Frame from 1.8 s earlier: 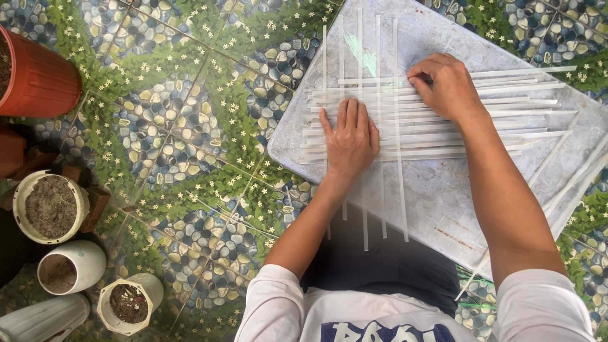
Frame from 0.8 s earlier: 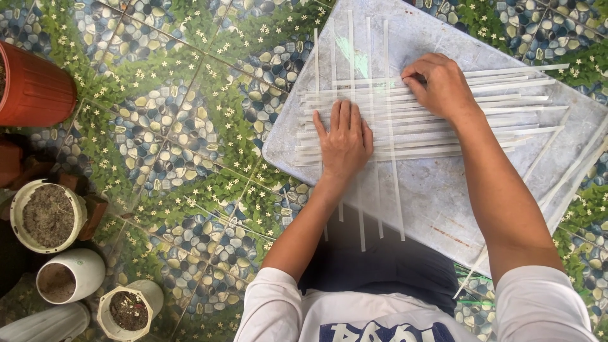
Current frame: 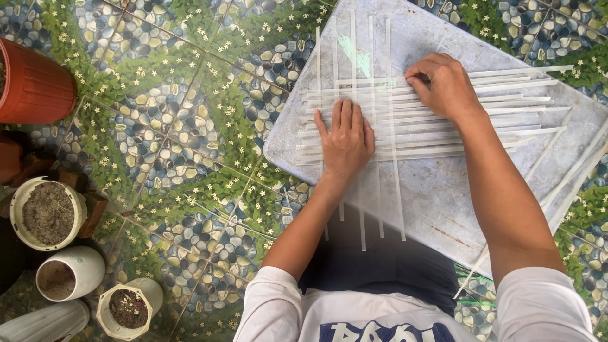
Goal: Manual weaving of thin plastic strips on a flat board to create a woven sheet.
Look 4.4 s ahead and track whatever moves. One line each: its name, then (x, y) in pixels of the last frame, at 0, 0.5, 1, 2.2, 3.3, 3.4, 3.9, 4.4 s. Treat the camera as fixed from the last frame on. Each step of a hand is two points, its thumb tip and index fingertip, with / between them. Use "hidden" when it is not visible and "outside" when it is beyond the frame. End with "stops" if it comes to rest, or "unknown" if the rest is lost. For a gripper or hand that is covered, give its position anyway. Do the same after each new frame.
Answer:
long translucent white plastic strip: (453, 76) (452, 76) (453, 81) (455, 80) (480, 81) (481, 76) (506, 76) (489, 82)
left hand: (366, 124)/(356, 103) (366, 129)/(356, 111) (349, 136)/(327, 107) (342, 132)/(315, 106) stops
right hand: (416, 81)/(411, 76) (415, 82)/(410, 77) (415, 84)/(410, 80) (417, 86)/(411, 81) (440, 84)/(436, 81) (447, 81)/(442, 79) (481, 70)/(472, 66) (443, 82)/(435, 75)

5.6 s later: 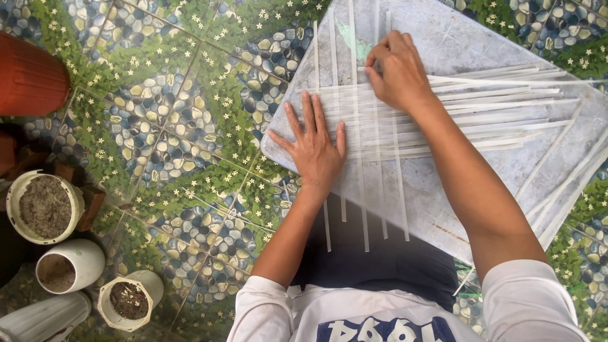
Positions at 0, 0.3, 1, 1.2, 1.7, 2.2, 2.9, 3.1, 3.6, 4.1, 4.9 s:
long translucent white plastic strip: (481, 81) (479, 79) (463, 62) (457, 62) (451, 61) (442, 57) (437, 62) (434, 62) (434, 60) (436, 61) (418, 64)
right hand: (373, 68)/(372, 68) (373, 69)/(371, 67) (350, 76)/(361, 66) (344, 75)/(360, 56) (346, 76)/(351, 67) (343, 74)/(342, 67) (348, 80)/(341, 66) (336, 80)/(327, 72) (324, 81)/(326, 81) (328, 77)/(329, 77) (369, 75)/(356, 69)

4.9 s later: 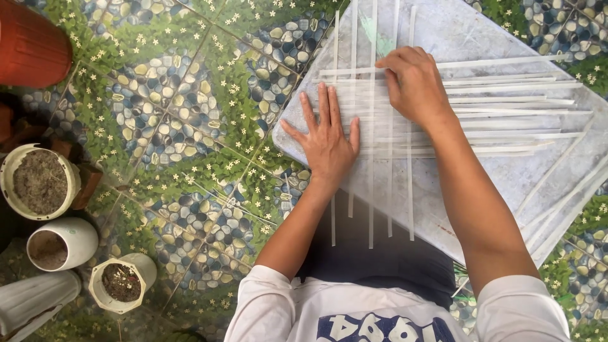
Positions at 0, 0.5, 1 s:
right hand: (390, 73)/(378, 66) (414, 74)/(405, 64) (408, 76)/(404, 69)

